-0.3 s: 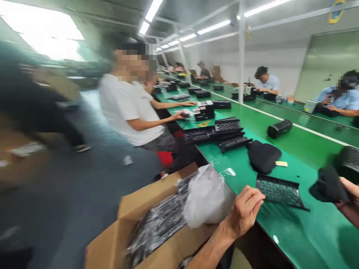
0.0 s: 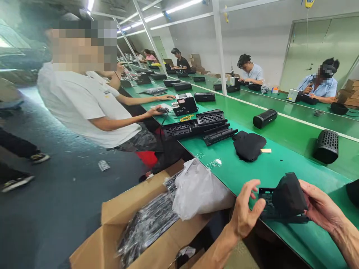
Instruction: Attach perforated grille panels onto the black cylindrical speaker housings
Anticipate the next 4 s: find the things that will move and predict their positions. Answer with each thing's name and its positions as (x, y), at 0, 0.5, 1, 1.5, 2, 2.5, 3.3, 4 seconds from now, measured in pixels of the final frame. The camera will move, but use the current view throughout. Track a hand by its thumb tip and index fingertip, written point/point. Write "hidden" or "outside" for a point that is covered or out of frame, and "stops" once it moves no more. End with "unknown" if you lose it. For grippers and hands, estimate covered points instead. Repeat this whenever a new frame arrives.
black perforated grille panel: (270, 205) (270, 205) (283, 196) (283, 203) (286, 208) (288, 210) stops
black mesh fabric sheet: (289, 196) (289, 200) (286, 206) (287, 209) (292, 214) (294, 217) stops
left hand: (266, 203)/(265, 186) (284, 190)/(286, 193) (268, 196)/(266, 181) (267, 191)/(264, 191) (270, 195)/(265, 191) (270, 196)/(266, 192) (267, 200)/(266, 192) (268, 201)/(267, 193)
right hand: (299, 184)/(290, 185) (290, 193)/(286, 180) (298, 197)/(300, 193) (299, 194)/(301, 195) (300, 201)/(298, 200) (304, 203)/(299, 201) (310, 204)/(305, 203) (308, 204)/(304, 204)

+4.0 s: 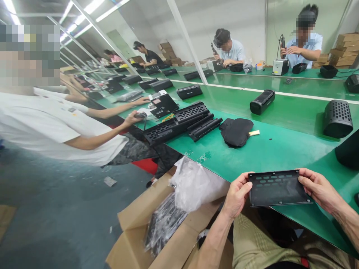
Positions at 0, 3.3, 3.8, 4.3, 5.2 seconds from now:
black perforated grille panel: (279, 186) (238, 203) hidden hidden hidden
black cylindrical speaker housing: hidden hidden (196, 239) (241, 190) (260, 185)
left hand: (255, 183)/(256, 175) (228, 206)/(251, 166) (232, 199)/(252, 162) (240, 187)/(244, 148) (244, 181)/(259, 157)

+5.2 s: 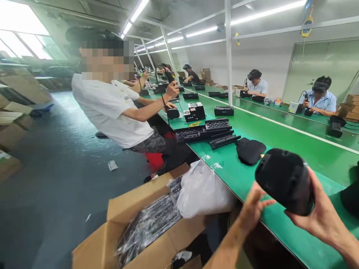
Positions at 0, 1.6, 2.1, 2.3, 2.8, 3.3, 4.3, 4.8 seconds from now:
black perforated grille panel: hidden (283, 209) (308, 144) (311, 145) (318, 148) (327, 151) stops
black cylindrical speaker housing: (285, 182) (283, 209) (308, 149) (312, 150) (324, 154) stops
black perforated grille panel: (224, 140) (224, 140) (224, 140) (223, 144) (237, 164) (275, 209) (284, 205) (281, 209)
black mesh fabric sheet: (250, 151) (250, 151) (250, 151) (250, 151) (248, 150) (266, 152) (284, 211) (281, 214)
left hand: (259, 192)/(271, 177) (262, 184)/(262, 174) (230, 157)/(231, 158) (217, 147)/(217, 147) (225, 172)/(226, 174) (262, 203)/(260, 187) (275, 202)/(278, 196) (267, 195)/(262, 198)
right hand: (285, 207)/(293, 173) (310, 217)/(300, 208) (316, 146)/(314, 153) unknown

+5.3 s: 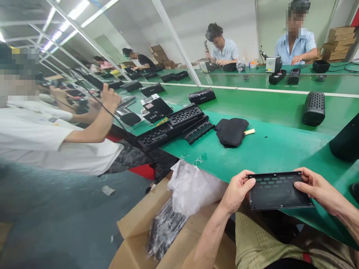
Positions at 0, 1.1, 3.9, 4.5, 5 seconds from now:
black perforated grille panel: (279, 188) (278, 189) (229, 214) (237, 202) hidden
black mesh fabric sheet: (279, 194) (279, 196) (230, 224) hidden hidden
left hand: (258, 180)/(256, 178) (254, 183)/(256, 179) (204, 209)/(240, 189) (245, 232)/(263, 178) (243, 222)/(261, 179)

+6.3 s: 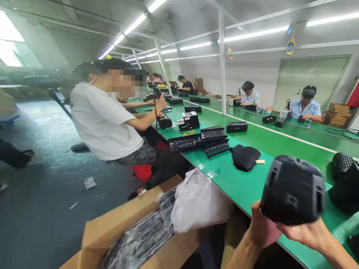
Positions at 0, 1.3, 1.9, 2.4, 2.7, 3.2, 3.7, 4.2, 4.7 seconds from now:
black perforated grille panel: hidden (277, 226) (297, 148) (307, 153) (313, 156) stops
black cylindrical speaker housing: (293, 190) (279, 214) (296, 153) (311, 158) stops
black perforated grille panel: (218, 149) (218, 149) (218, 149) (218, 151) (236, 186) (265, 201) (265, 201) (265, 201) (268, 206)
black mesh fabric sheet: (245, 157) (245, 157) (245, 157) (245, 157) (244, 158) (264, 154) (287, 168) (281, 182) (270, 198)
left hand: (256, 198)/(276, 183) (258, 200)/(256, 181) (237, 174)/(237, 178) (212, 157)/(214, 158) (220, 200)/(225, 198) (255, 197)/(255, 195) (265, 161)/(265, 167) (283, 182)/(280, 183) (260, 193)/(259, 186)

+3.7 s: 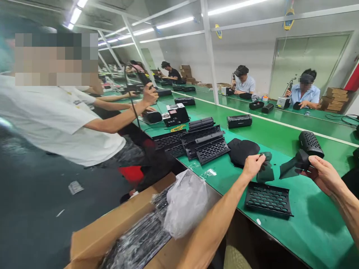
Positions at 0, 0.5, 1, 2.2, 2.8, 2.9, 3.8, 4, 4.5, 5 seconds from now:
black perforated grille panel: (268, 200) (268, 200) (272, 205) (294, 215) (297, 216) (298, 217) (300, 219) (300, 220) (300, 221) (299, 224)
black mesh fabric sheet: (294, 165) (287, 182) (273, 198) (296, 219) (299, 222) (300, 223) (302, 225) (302, 226) (302, 228) (301, 231)
left hand: (266, 156)/(266, 162) (289, 180)/(285, 181) (262, 192)/(261, 184) (275, 206)/(267, 196) (276, 211)/(270, 200) (276, 206)/(270, 200) (278, 211)/(271, 203) (278, 212)/(271, 204) (275, 210)/(271, 205) (276, 215)/(271, 206)
right hand: (307, 157)/(304, 162) (303, 177)/(290, 179) (284, 200)/(289, 199) (310, 211)/(307, 213) (315, 212)/(310, 214) (315, 215)/(311, 214) (320, 217)/(319, 220) (321, 217)/(317, 219) (321, 218)/(318, 221) (319, 220)/(317, 223)

